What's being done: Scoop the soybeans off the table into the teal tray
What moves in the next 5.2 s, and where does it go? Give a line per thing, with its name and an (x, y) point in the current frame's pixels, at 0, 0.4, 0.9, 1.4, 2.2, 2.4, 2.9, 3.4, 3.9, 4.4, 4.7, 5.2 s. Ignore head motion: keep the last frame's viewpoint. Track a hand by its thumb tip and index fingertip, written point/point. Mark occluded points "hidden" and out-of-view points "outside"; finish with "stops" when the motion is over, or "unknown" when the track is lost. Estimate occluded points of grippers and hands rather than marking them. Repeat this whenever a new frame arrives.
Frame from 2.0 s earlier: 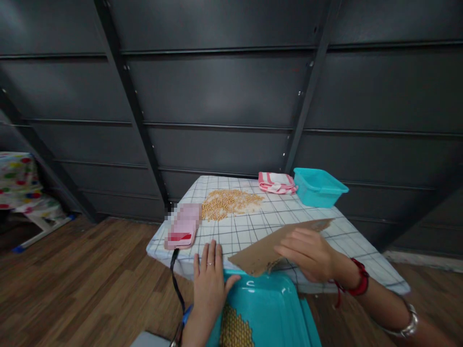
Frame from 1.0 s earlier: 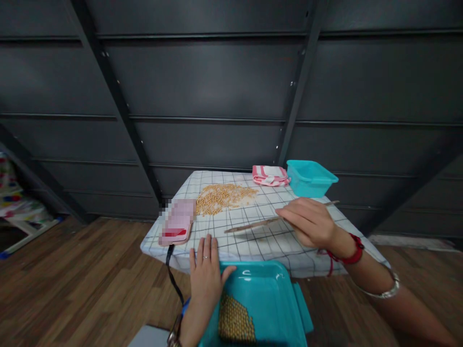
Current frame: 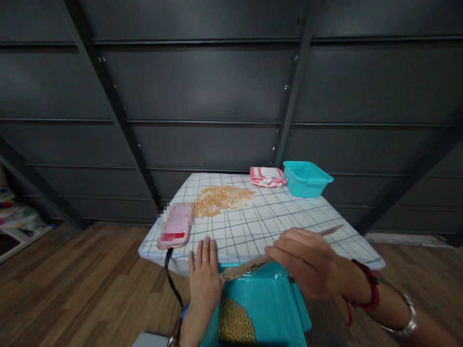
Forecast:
brown cardboard sheet: (279, 255) (277, 258) (293, 223) (298, 251) (264, 197) (255, 193) (248, 202) (247, 203) (240, 205) (237, 206) (245, 204) (245, 204)
pile of soybeans: (221, 199) (221, 199) (221, 199) (221, 199) (221, 199) (218, 200) (222, 196) (219, 196) (214, 196) (211, 195) stops
left hand: (226, 263)/(213, 240) (231, 265)/(214, 240) stops
right hand: (284, 264)/(268, 259) (281, 267)/(262, 258) (289, 221)/(274, 216) (297, 254)/(281, 250) (267, 198)/(254, 197) (260, 195)/(249, 193) (249, 212)/(242, 211) (247, 213)/(240, 213) (245, 215)/(237, 217) (239, 220)/(232, 219) (247, 216)/(239, 217) (246, 222)/(238, 223)

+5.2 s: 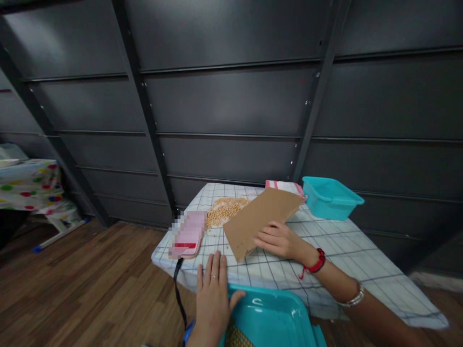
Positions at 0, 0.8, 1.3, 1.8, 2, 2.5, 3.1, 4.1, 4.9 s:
brown cardboard sheet: (261, 222) (247, 213) (243, 213) (238, 220) (238, 222) (248, 224) (258, 222) (262, 226) (263, 235)
pile of soybeans: (225, 210) (213, 211) (209, 209) (215, 213) (214, 213) (218, 214) (221, 213) stops
right hand: (262, 241)/(253, 241) (245, 242)/(236, 240) (236, 236)/(229, 233) (254, 222)/(238, 227) (255, 224)/(240, 231) (266, 222)/(248, 225) (271, 223)/(254, 224) (277, 229)/(258, 227) (276, 236)/(258, 236)

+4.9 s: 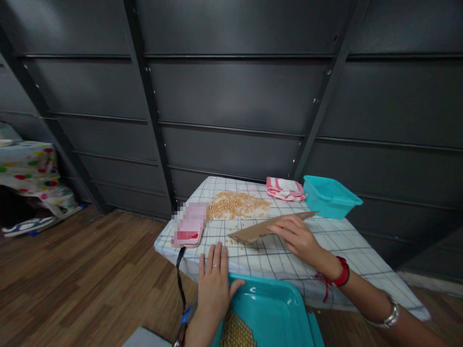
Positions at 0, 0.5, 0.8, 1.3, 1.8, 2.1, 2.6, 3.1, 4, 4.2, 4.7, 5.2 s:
brown cardboard sheet: (270, 227) (266, 222) (270, 228) (273, 237) (273, 227) (269, 223) (268, 224) (263, 227) (278, 240) (283, 248) (298, 272) (305, 260)
right hand: (283, 230)/(266, 229) (273, 225)/(258, 223) (280, 232)/(263, 230) (288, 245)/(270, 241) (286, 229)/(269, 229) (279, 225)/(263, 224) (276, 224)/(258, 223) (273, 229)/(256, 228) (291, 246)/(274, 247) (304, 253)/(284, 256) (320, 284)/(302, 283) (332, 259)/(310, 259)

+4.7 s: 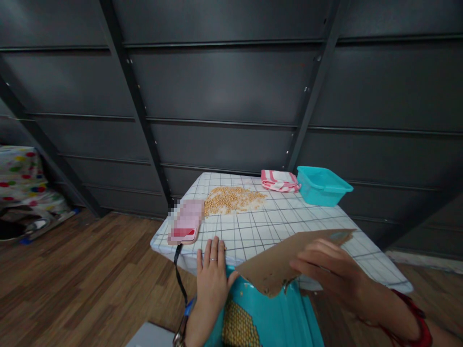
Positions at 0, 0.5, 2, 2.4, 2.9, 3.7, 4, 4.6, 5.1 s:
brown cardboard sheet: (288, 259) (294, 247) (289, 250) (273, 233) (273, 242) (279, 231) (297, 248) (304, 241) (279, 192)
left hand: (234, 265)/(222, 241) (241, 270)/(223, 241) stops
right hand: (309, 269)/(292, 270) (319, 245)/(298, 246) (304, 258)/(286, 257) (282, 242)/(267, 242) (289, 252)/(276, 252) (299, 236)/(280, 238) (315, 254)/(296, 257) (317, 241)/(295, 241) (283, 195)/(267, 193)

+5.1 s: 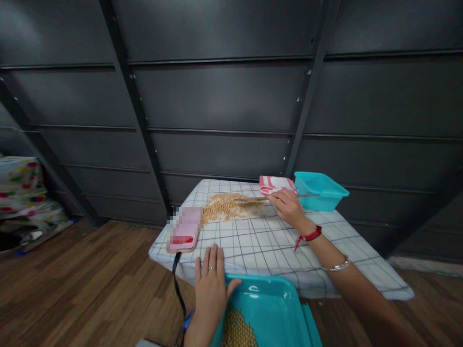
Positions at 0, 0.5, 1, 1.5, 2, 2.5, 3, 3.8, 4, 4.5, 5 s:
brown cardboard sheet: (275, 199) (284, 199) (280, 200) (279, 204) (279, 207) (276, 209) (276, 213) (265, 206) (266, 207) stops
pile of soybeans: (229, 206) (234, 203) (234, 203) (231, 208) (230, 214) (227, 220) (229, 218) (226, 217) stops
right hand: (278, 201)/(264, 199) (288, 200)/(274, 196) (284, 202)/(271, 200) (280, 205)/(268, 203) (281, 208)/(268, 205) (279, 210)/(266, 207) (278, 211)/(266, 209) (267, 206)/(254, 204) (270, 206)/(257, 204) stops

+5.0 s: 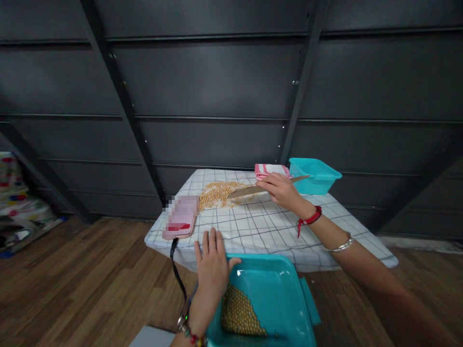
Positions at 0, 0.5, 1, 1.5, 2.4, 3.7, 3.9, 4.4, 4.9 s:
brown cardboard sheet: (265, 187) (252, 187) (251, 187) (253, 186) (260, 190) (270, 192) (272, 191) (265, 190) (254, 183)
right hand: (268, 187)/(255, 187) (253, 187)/(239, 186) (254, 187)/(241, 187) (257, 189)/(243, 189) (261, 188)/(248, 189) (273, 192)/(256, 191) (275, 192)/(258, 191) (272, 190)/(255, 188) (257, 182)/(245, 181)

